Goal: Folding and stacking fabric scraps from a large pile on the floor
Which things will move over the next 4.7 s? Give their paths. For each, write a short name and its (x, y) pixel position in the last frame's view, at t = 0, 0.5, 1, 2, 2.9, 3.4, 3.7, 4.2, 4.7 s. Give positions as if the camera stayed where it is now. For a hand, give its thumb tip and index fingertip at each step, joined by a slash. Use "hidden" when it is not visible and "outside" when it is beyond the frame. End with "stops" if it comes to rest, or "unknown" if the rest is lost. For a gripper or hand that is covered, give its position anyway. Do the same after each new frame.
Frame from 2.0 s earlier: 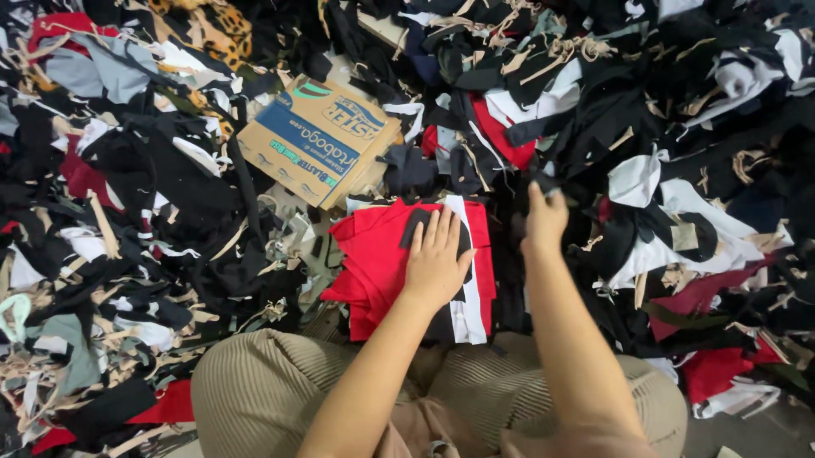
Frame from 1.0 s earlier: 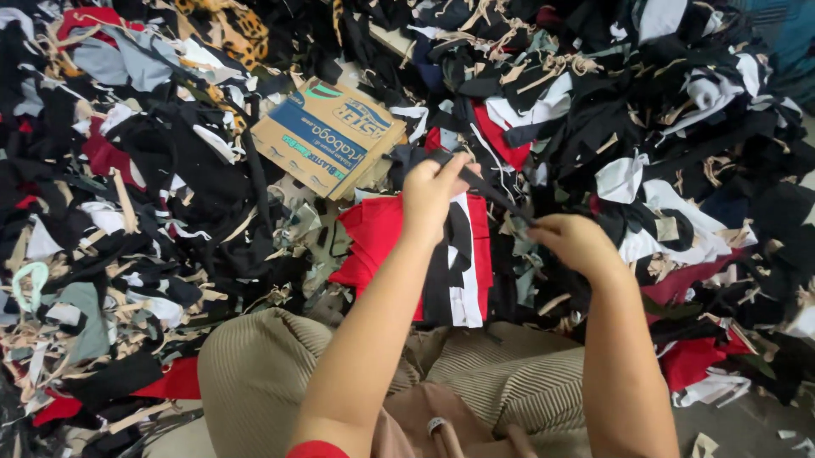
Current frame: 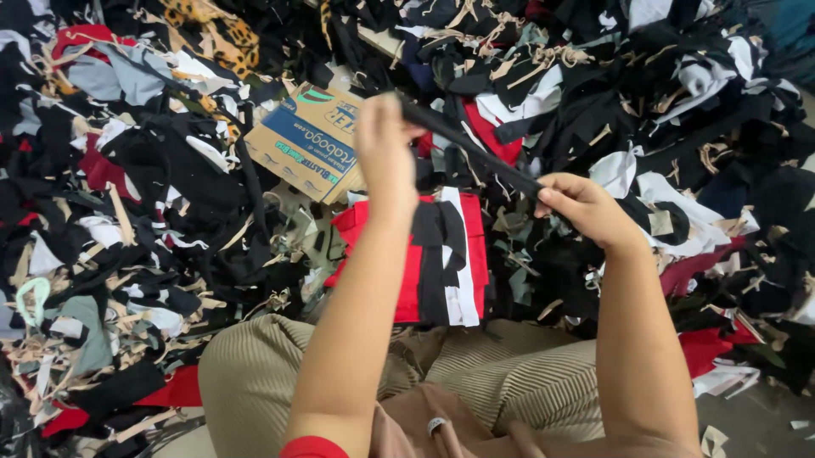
long narrow black fabric strip: (469, 148) (539, 148) (519, 138) (465, 166) (412, 148) (417, 165) (417, 239) (428, 248) (447, 230)
left hand: (388, 101)/(400, 102) (519, 190)/(527, 177) (523, 183)/(523, 175) (422, 109)/(415, 81) (422, 185)/(399, 144) (420, 196)/(415, 180) (414, 300)/(410, 295) (431, 305)/(422, 297) (383, 267)/(392, 256)
right hand: (538, 193)/(530, 193) (540, 135)/(546, 130) (534, 120)/(537, 118) (477, 195)/(463, 195) (402, 166)/(403, 131) (422, 178)/(425, 150) (414, 281)/(420, 259) (419, 213)/(400, 242) (483, 166)/(493, 165)

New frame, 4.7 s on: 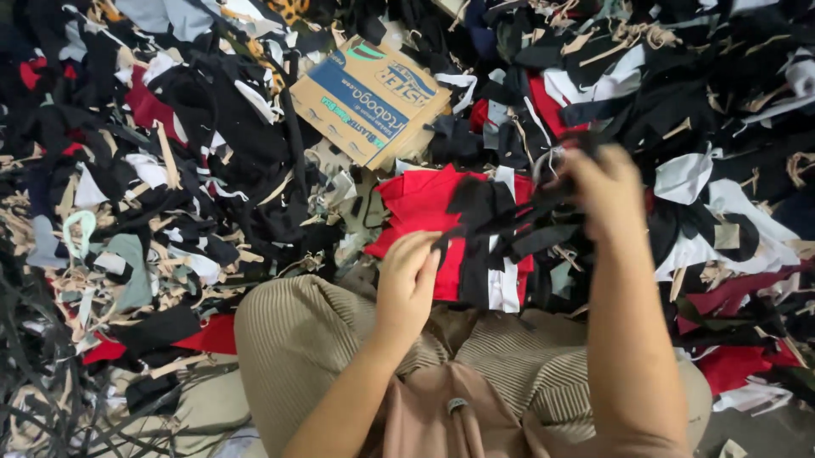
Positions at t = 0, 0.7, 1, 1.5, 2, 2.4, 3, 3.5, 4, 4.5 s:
long narrow black fabric strip: (509, 216) (509, 224) (521, 244) (442, 187) (485, 178) (481, 193) (466, 193) (501, 202) (485, 212) (501, 186)
thin white fabric strip: hidden hidden hidden hidden (384, 199) (442, 236) (277, 263) stops
left hand: (441, 248)/(450, 237) (411, 293)/(418, 281) (452, 365)/(466, 339) (357, 196)/(366, 206) (365, 190)/(382, 189) (396, 201)/(407, 192) (431, 205)/(431, 209) (469, 212)/(478, 210) (484, 212)/(481, 201) (433, 238)/(442, 229)
right hand: (556, 151)/(564, 151) (593, 105)/(585, 103) (549, 155)/(546, 146) (545, 180)/(543, 170) (591, 187)/(583, 173) (573, 208)/(556, 195) (511, 205)/(509, 186) (536, 176)/(533, 179) (487, 233)/(478, 193) (599, 132)/(596, 121)

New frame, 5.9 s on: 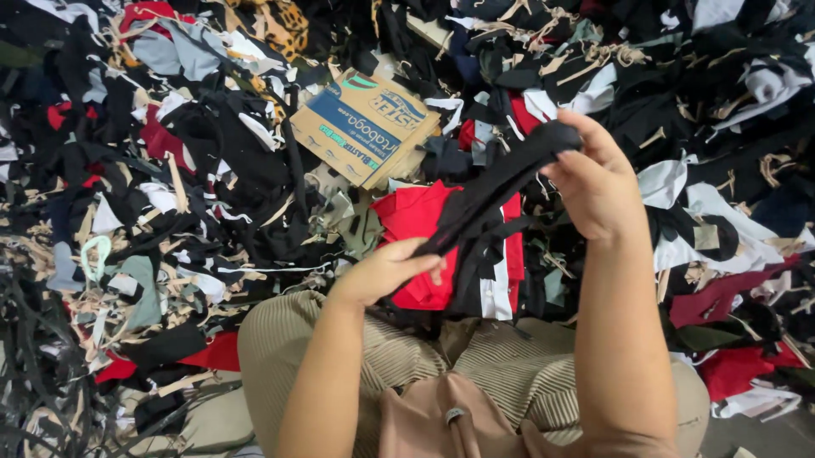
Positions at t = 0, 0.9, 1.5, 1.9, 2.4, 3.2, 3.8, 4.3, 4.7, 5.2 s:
long narrow black fabric strip: (494, 187) (480, 194) (497, 182) (470, 207) (485, 209) (454, 225) (497, 211) (491, 211) (479, 206) (536, 162)
left hand: (438, 260)/(446, 256) (494, 200)/(490, 152) (431, 225)/(435, 204) (451, 191)/(447, 171) (475, 243)/(453, 168) (475, 223)/(472, 202) (459, 262)/(454, 235) (485, 221)/(513, 172) (483, 244)/(439, 143) (451, 187)/(446, 152)
right hand: (560, 157)/(563, 115) (452, 212)/(448, 188) (535, 147)/(541, 134) (488, 236)/(489, 211) (483, 179)/(474, 184) (478, 247)/(508, 167) (536, 147)/(533, 150) (483, 239)/(535, 138) (476, 190)/(477, 172) (620, 149)/(635, 155)

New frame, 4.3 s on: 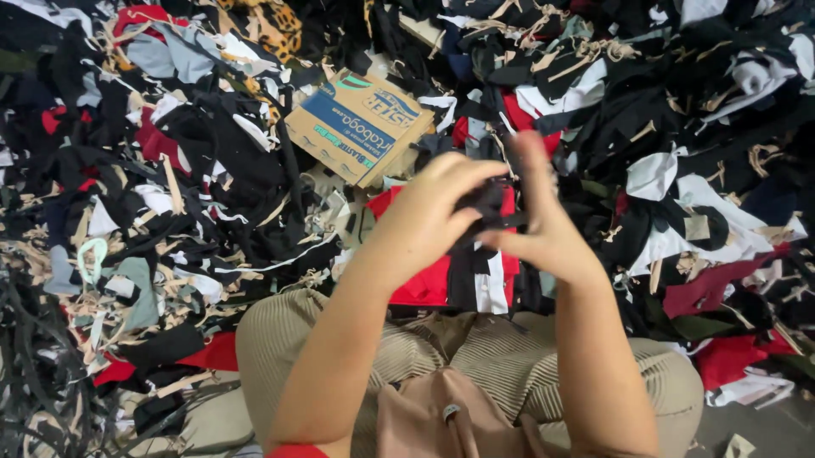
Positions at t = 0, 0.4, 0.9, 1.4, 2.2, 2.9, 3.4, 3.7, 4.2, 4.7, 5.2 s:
long narrow black fabric strip: (484, 206) (472, 201) (530, 157) (501, 197) (460, 228) (471, 214) (472, 210) (471, 202) (441, 228) (435, 245) (432, 241)
left hand: (479, 217)/(505, 167) (478, 239)/(433, 140) (445, 183)/(440, 149) (483, 197)/(515, 167) (464, 203)/(449, 218) (444, 222)/(446, 192) (449, 222)/(459, 197) (463, 206)/(468, 174) (453, 262)/(434, 243) (417, 231)/(405, 233) (422, 206)/(410, 203)
right hand: (478, 234)/(528, 133) (469, 186)/(470, 167) (610, 142)/(625, 148) (469, 265)/(475, 188) (464, 204)/(460, 209) (450, 230)/(428, 228) (454, 236)/(486, 140) (453, 219)/(456, 180) (428, 179)/(441, 187) (441, 195)/(459, 193) (443, 231)/(455, 215)

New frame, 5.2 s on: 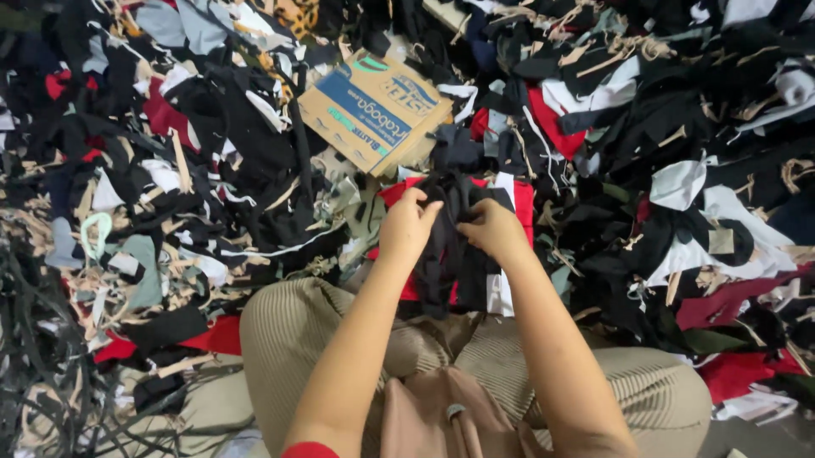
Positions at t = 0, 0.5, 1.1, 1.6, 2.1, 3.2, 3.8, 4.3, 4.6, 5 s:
long narrow black fabric strip: (443, 239) (447, 236) (447, 237) (446, 238) (447, 237) (447, 241) (458, 232) stops
left hand: (438, 205)/(425, 200) (439, 206)/(424, 185) (436, 194)/(426, 187) (440, 202)/(428, 189) (436, 266)/(424, 273) (425, 282)/(412, 280) (458, 215)/(459, 185) (449, 209)/(451, 178) (461, 213)/(447, 184) (461, 215)/(447, 185)
right hand: (457, 230)/(470, 214) (460, 207)/(475, 194) (450, 191)/(452, 177) (462, 225)/(460, 219) (446, 279)/(451, 263) (460, 294)/(465, 291) (432, 230)/(441, 193) (471, 200)/(466, 171) (468, 210)/(476, 184) (468, 211)/(476, 184)

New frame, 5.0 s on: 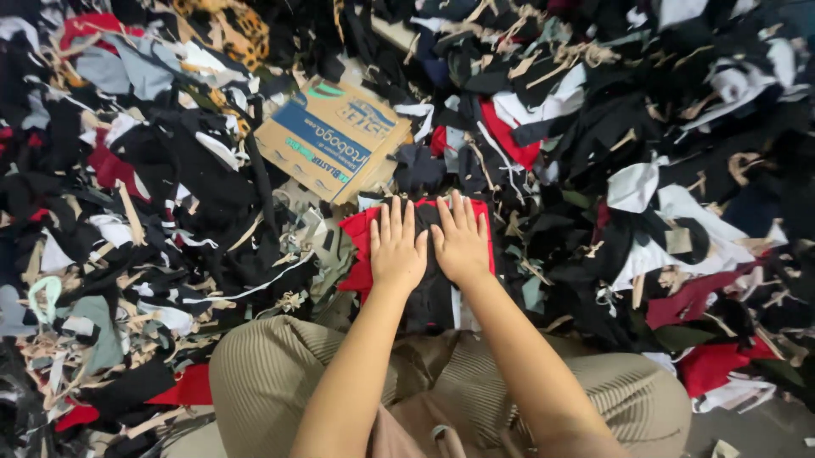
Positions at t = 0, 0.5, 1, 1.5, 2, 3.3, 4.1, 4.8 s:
wide black fabric strip: hidden (555, 143) (545, 157) (475, 234) (437, 259) (444, 289) stops
narrow black fabric scrap: hidden hidden hidden hidden hidden (566, 168) (494, 213) (480, 181)
left hand: (426, 232)/(409, 204) (456, 192)/(444, 178) (524, 169)/(516, 168) (462, 292)/(451, 283) (442, 328)/(430, 314) (538, 208)/(543, 207) (490, 194)/(482, 198) (456, 201)/(473, 194)
right hand: (433, 228)/(439, 199) (549, 145)/(559, 156) (531, 181)/(521, 189) (489, 186)/(497, 197) (446, 212)/(449, 197) (573, 157)/(580, 162) (468, 237)/(478, 186) (522, 106)/(498, 114)

